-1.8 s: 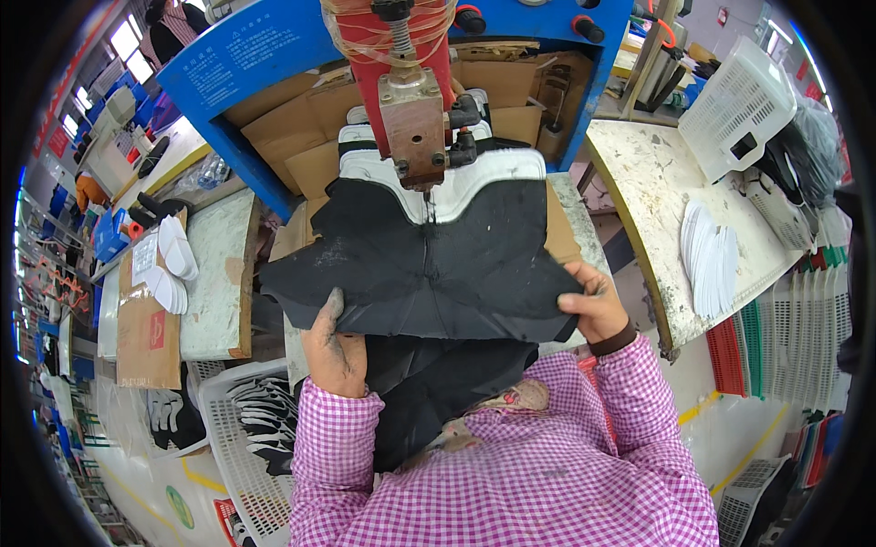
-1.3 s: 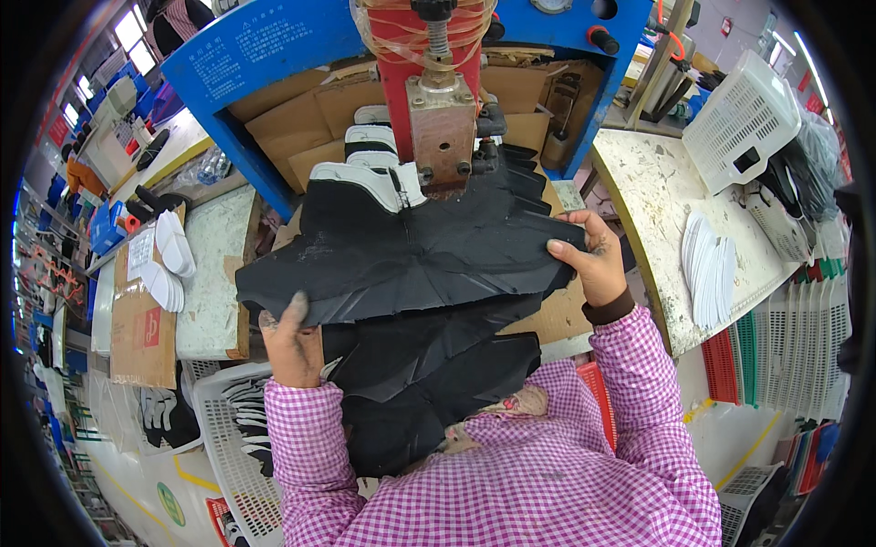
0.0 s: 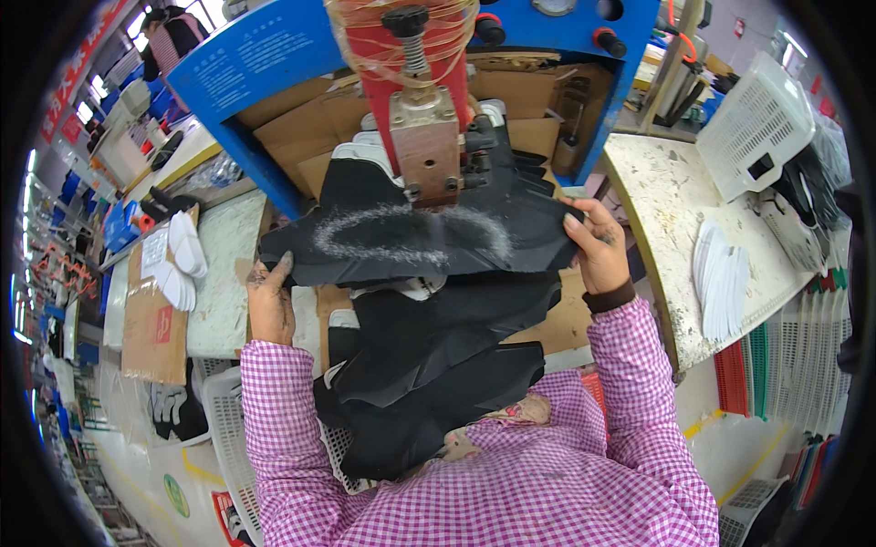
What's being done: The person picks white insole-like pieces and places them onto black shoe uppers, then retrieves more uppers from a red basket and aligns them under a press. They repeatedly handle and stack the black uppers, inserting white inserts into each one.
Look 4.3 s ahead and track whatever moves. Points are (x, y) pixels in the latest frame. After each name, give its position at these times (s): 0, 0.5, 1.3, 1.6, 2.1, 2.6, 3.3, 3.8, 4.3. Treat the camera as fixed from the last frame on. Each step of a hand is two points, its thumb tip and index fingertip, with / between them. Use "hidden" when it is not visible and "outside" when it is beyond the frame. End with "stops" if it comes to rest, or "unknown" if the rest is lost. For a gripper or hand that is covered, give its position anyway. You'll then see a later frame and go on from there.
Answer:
black shoe upper with white collar: (418, 219) (413, 222) (427, 235) (408, 242) (497, 207) (543, 204) (430, 290) (427, 285) (429, 293)
left hand: (289, 255)/(286, 239) (289, 257)/(285, 244) (295, 296)/(286, 283) (284, 287)/(280, 273) (355, 244)/(352, 224) (397, 227)/(397, 208) (322, 337)/(316, 317) (293, 324)/(299, 315) (255, 338)/(251, 331)
right hand: (571, 223)/(567, 209) (568, 231)/(564, 217) (577, 212)/(572, 197) (552, 234)/(549, 225) (642, 210)/(639, 197) (677, 234)/(679, 221) (562, 295)/(564, 280) (714, 289)/(732, 272) (720, 295)/(722, 296)

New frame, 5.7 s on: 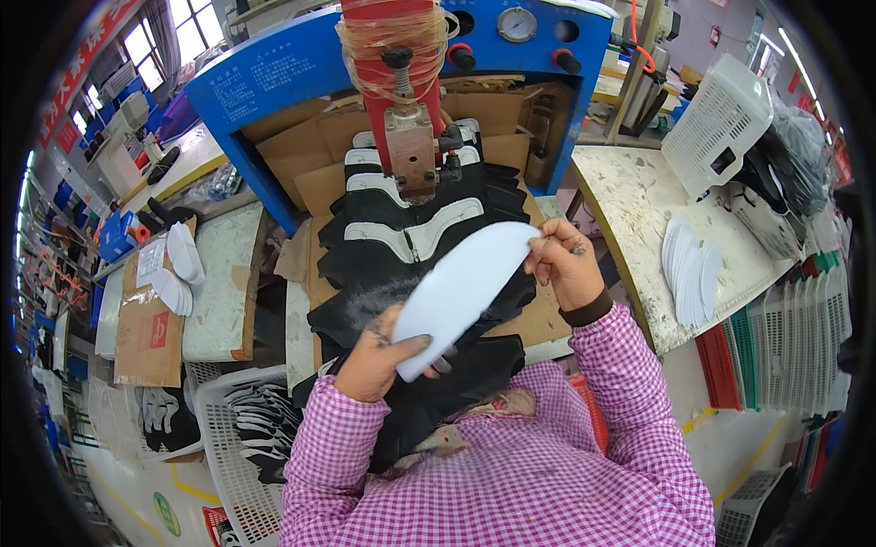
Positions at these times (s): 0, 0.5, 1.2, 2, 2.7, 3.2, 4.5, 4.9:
white half-oval insert: (463, 291) (393, 247) (393, 255) (472, 238) (443, 248) (448, 251) (426, 292) (497, 246)
left hand: (427, 340)/(434, 315) (299, 285)/(307, 283) (286, 278)/(292, 278) (375, 248)/(375, 250) (346, 252)/(345, 255) (347, 248)/(352, 236) (467, 337)/(464, 320) (428, 364)/(426, 347)
right hand: (535, 241)/(538, 239) (488, 239)/(480, 235) (497, 261)/(486, 257) (569, 258)/(558, 251) (542, 274)/(542, 265) (545, 264)/(550, 258) (472, 303)/(468, 306) (533, 258)/(526, 261)

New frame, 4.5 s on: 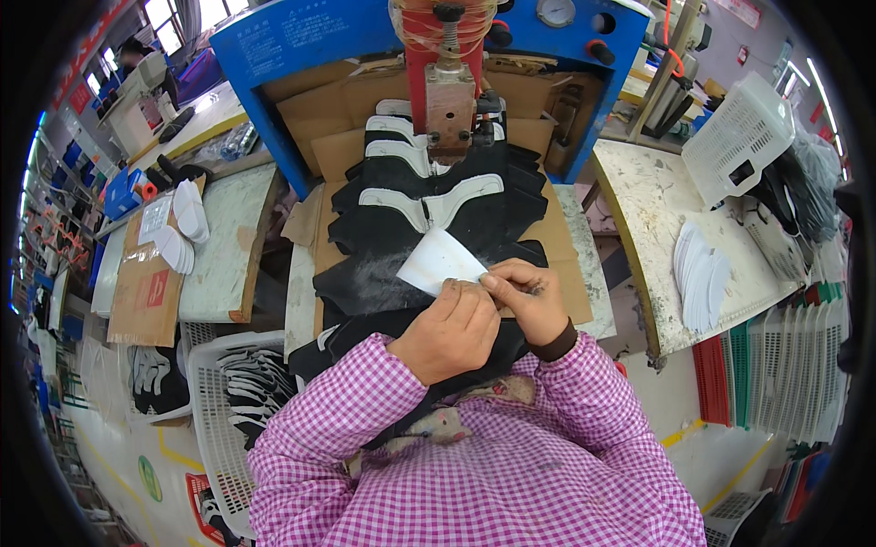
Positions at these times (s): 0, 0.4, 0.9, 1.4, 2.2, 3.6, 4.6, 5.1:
black shoe upper with white collar: (411, 246) (411, 246) (427, 252) (370, 273) (377, 296) (377, 293) (384, 276) (368, 287)
white half-oval insert: (441, 263) (514, 226) (484, 273) (414, 373) (395, 327) (396, 329) (396, 340) (366, 322)
left hand: (479, 312)/(479, 294) (434, 339)/(433, 321) (408, 328)/(395, 309) (334, 350)/(301, 313) (388, 355)/(370, 316) (397, 358)/(377, 316) (398, 309)/(391, 303) (360, 305)/(351, 286)
right hand: (487, 279)/(482, 281) (549, 242)/(542, 245) (527, 279)/(523, 286) (471, 371)/(467, 369) (441, 355)/(448, 344) (430, 356)/(433, 339) (396, 330)/(365, 305) (452, 353)/(445, 340)

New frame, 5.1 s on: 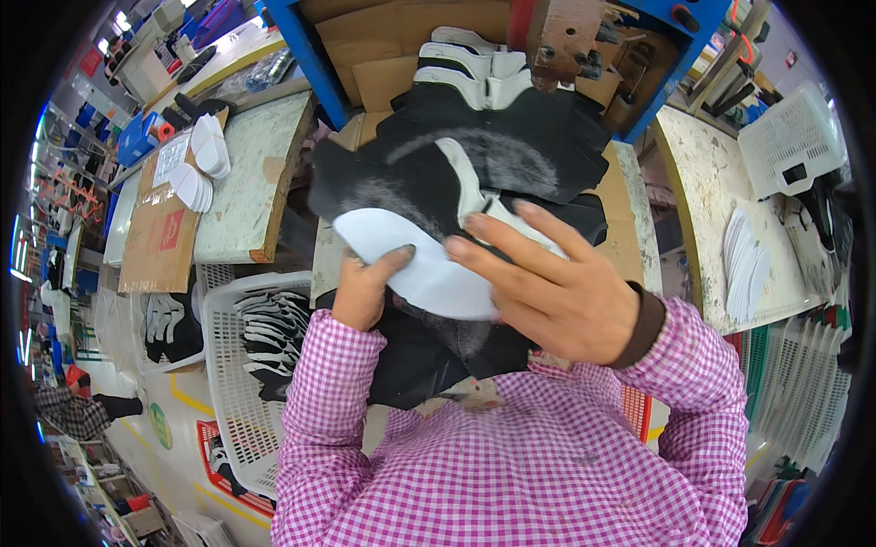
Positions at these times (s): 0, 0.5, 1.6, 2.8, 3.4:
black shoe upper with white collar: (427, 226) (437, 239) (377, 202) (416, 269) (416, 270)
white half-oval insert: (418, 267) (409, 284) (372, 246) (436, 303) (410, 307)
left hand: (408, 246)/(397, 224) (382, 256)/(369, 234) (328, 248)/(321, 232) (399, 310)/(387, 297) (394, 314)/(391, 303)
right hand: (520, 310)/(513, 295) (585, 231)/(586, 219) (526, 298)/(481, 315) (518, 300)/(515, 295) (449, 334)/(426, 307)

